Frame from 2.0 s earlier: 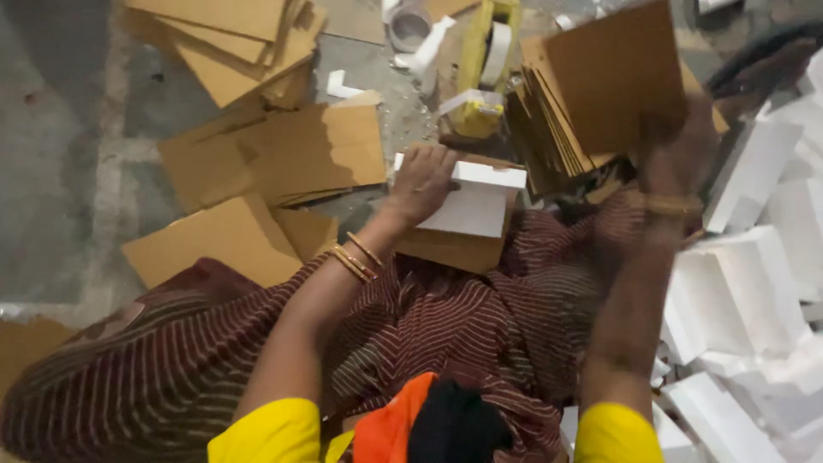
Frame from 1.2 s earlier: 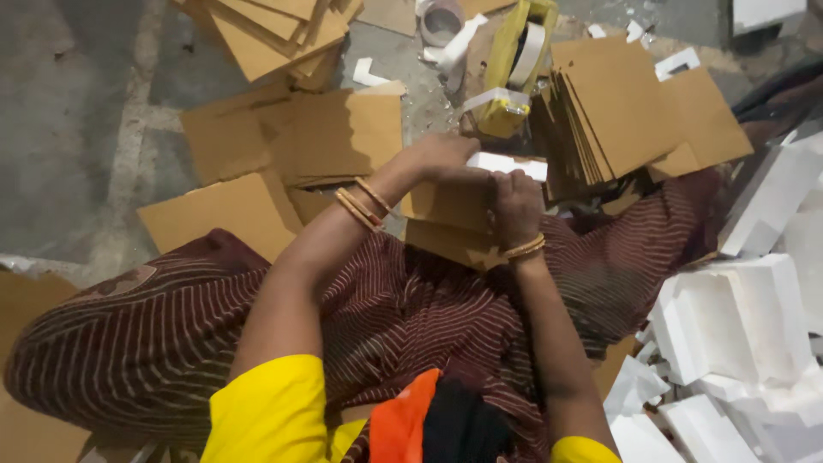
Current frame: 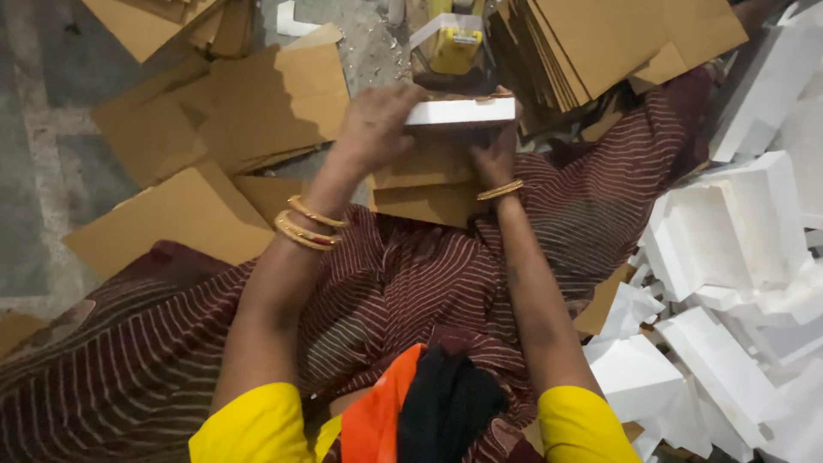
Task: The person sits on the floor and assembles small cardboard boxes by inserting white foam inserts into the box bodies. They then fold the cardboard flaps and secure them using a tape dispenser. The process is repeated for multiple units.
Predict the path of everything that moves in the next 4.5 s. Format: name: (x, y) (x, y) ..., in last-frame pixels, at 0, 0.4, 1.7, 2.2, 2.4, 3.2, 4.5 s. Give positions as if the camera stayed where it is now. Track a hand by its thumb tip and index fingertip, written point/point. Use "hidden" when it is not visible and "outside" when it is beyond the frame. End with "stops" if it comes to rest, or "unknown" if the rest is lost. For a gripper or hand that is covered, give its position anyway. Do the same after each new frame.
white foam block with cardboard backing: (444, 113) (434, 116) (414, 104) (416, 103) (415, 100) (417, 100) (431, 121)
brown cardboard sheet: (435, 157) (429, 158) (419, 145) (421, 143) (418, 141) (420, 144) (422, 165)
left hand: (404, 134)/(415, 99) (411, 146)/(390, 118) (415, 109)/(419, 84) (417, 103)/(420, 83) (419, 100)/(420, 83) (417, 108)/(424, 83) (432, 132)/(439, 113)
right hand: (460, 139)/(500, 90) (469, 149)/(489, 105) (475, 126)/(486, 73) (473, 33)/(474, 39) (468, 125)/(468, 127) (505, 84)/(500, 75) (495, 113)/(496, 94)

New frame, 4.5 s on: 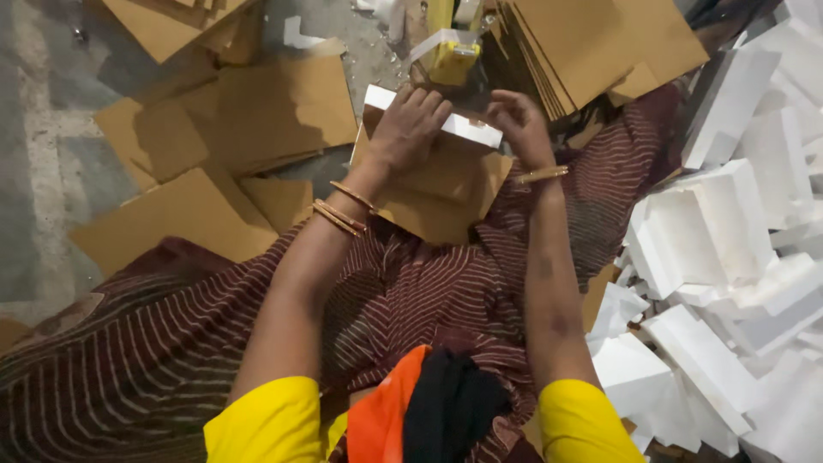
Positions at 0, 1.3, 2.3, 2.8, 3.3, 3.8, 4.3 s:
white foam block with cardboard backing: (433, 118) (496, 108) (496, 117) (490, 115) (492, 110) (490, 122) (489, 125)
brown cardboard sheet: (424, 161) (483, 151) (480, 159) (474, 154) (475, 150) (476, 160) (473, 164)
left hand: (434, 129)/(442, 110) (436, 112)/(441, 89) (425, 124)/(432, 87) (414, 118)/(423, 98) (418, 111)/(427, 85) (421, 134)/(426, 105) (446, 143)/(449, 102)
right hand: (493, 112)/(493, 94) (445, 137)/(443, 132) (458, 70)/(460, 75) (449, 82)/(456, 86) (454, 75)/(461, 77) (442, 99)/(449, 99) (449, 97)/(449, 99)

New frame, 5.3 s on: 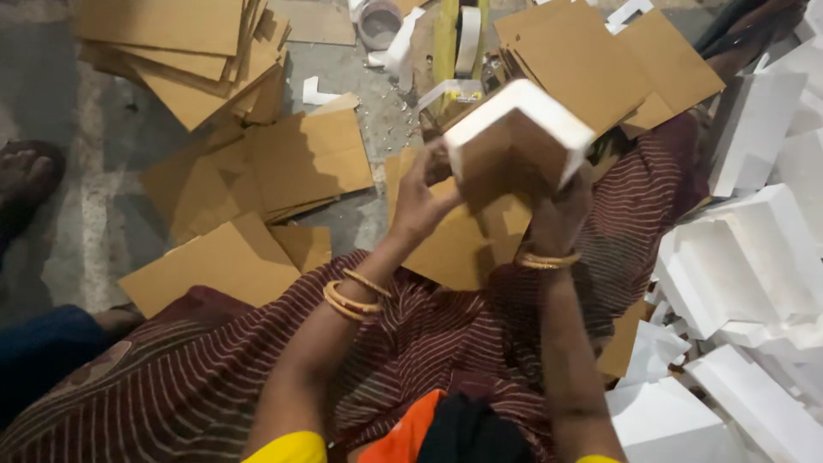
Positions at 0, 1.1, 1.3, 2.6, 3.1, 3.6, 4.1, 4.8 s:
white foam block with cardboard backing: (518, 118) (425, 148) (427, 150) (426, 144) (426, 145) (428, 146) (426, 150) (437, 163)
brown cardboard sheet: (514, 165) (429, 186) (429, 187) (428, 182) (427, 182) (428, 183) (428, 188) (429, 200)
left hand: (478, 185)/(456, 140) (417, 155)/(426, 137) (417, 157)/(426, 138) (420, 156)/(425, 132) (416, 153)/(425, 135) (419, 154)/(427, 135) (423, 165)/(427, 131) (428, 163)/(442, 145)
right hand: (532, 169)/(557, 153) (496, 192)/(505, 154) (502, 105)/(497, 101) (479, 170)/(480, 171) (482, 179)/(479, 178) (488, 171)/(485, 167) (479, 123)/(472, 134) (480, 162)/(473, 150)

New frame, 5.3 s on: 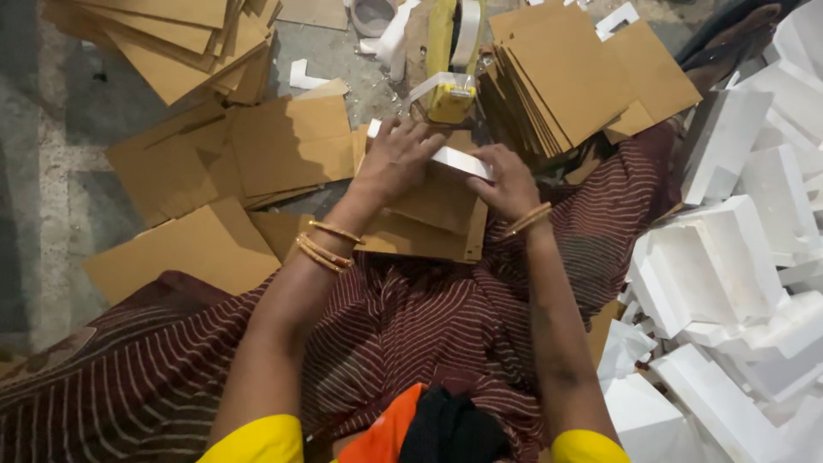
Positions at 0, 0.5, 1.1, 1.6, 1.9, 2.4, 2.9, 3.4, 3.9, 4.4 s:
white foam block with cardboard backing: (433, 152) (466, 153) (495, 146) (498, 151) (501, 152) (499, 151) (497, 166) (498, 165) (504, 170) (538, 145)
brown cardboard sheet: (424, 193) (457, 191) (482, 186) (483, 190) (483, 190) (482, 190) (481, 203) (481, 199) (483, 203) (506, 177)
left hand: (420, 156)/(442, 137) (406, 157)/(406, 132) (438, 150)/(435, 128) (442, 157)/(443, 126) (436, 162)/(439, 133) (425, 155)/(434, 133) (431, 167)/(432, 150) (431, 161)/(440, 137) (459, 159)/(475, 127) (452, 192)/(456, 121)
right hand: (470, 180)/(474, 154) (502, 93)/(494, 87) (447, 171)/(444, 162) (446, 177)/(443, 172) (488, 141)/(489, 138) (460, 122)/(467, 124) (477, 155)/(490, 142) (487, 180)/(486, 149) (494, 185)/(489, 152) (553, 188)/(575, 170)

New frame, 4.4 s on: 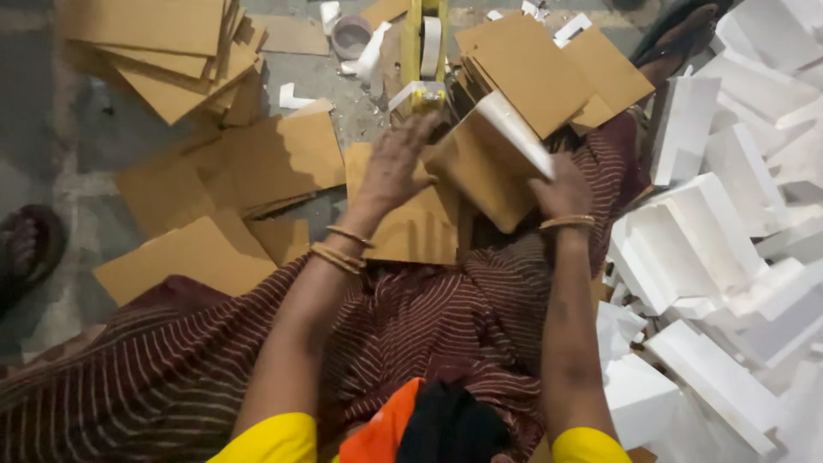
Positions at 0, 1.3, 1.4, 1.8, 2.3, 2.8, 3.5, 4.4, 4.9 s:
white foam block: (653, 257) (653, 257) (653, 257) (649, 263) (456, 215) (404, 203) (422, 182) (416, 177) (418, 175)
brown cardboard sheet: (401, 184) (411, 186) (410, 188) (411, 188) (410, 162) (409, 169) (423, 151) hidden hidden
brown cardboard sheet: (530, 75) (530, 75) (530, 75) (530, 75) (530, 75) (530, 75) (530, 75) (533, 76) (545, 63)
left hand: (434, 182)/(432, 114) (386, 212)/(389, 150) (385, 209)/(386, 154) (378, 185)/(387, 154) (379, 164)/(383, 131) (394, 200)/(394, 172) (397, 176)/(396, 145) (413, 177)/(405, 154) (417, 177)/(409, 154)
right hand: (529, 177)/(548, 159) (655, 288)/(715, 264) (656, 295)/(705, 277) (667, 277)/(700, 266) (505, 222)/(514, 206) (415, 191)/(409, 167) (454, 159)/(474, 131) (555, 98)/(596, 65) (574, 95)/(585, 69)

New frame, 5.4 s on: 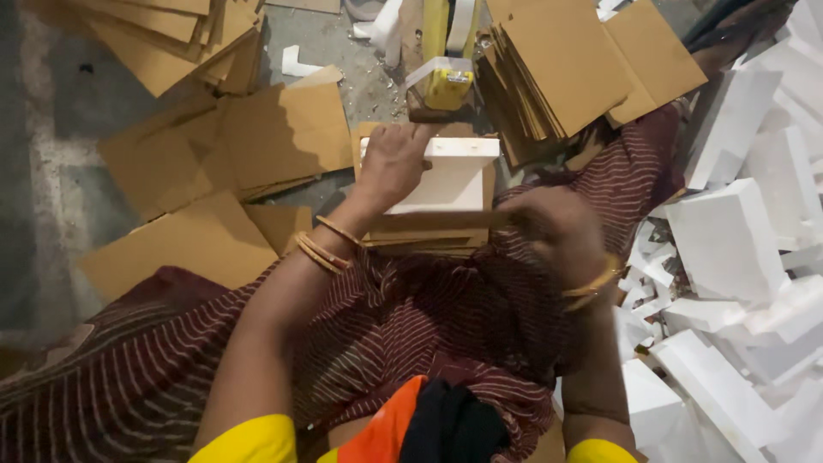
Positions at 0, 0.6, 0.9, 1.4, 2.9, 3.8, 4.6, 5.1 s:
white foam block: (431, 172) (429, 148) (427, 151) (426, 151) (425, 151) (416, 143) stops
brown cardboard sheet: (444, 221) (426, 188) (426, 190) (422, 190) (419, 189) (413, 178) stops
left hand: (427, 162)/(435, 124) (415, 166)/(422, 137) (409, 160)/(416, 144) (409, 161)/(415, 140) (384, 164)/(369, 145) (423, 148)/(421, 130) (419, 142)/(419, 127) (416, 146)/(420, 128)
right hand: (522, 223)/(510, 206) (455, 170)/(452, 154) (469, 175)/(519, 127) (444, 174)/(484, 128) (463, 180)/(481, 152) (449, 163)/(465, 138) (469, 134)/(468, 134) (475, 160)/(480, 160)

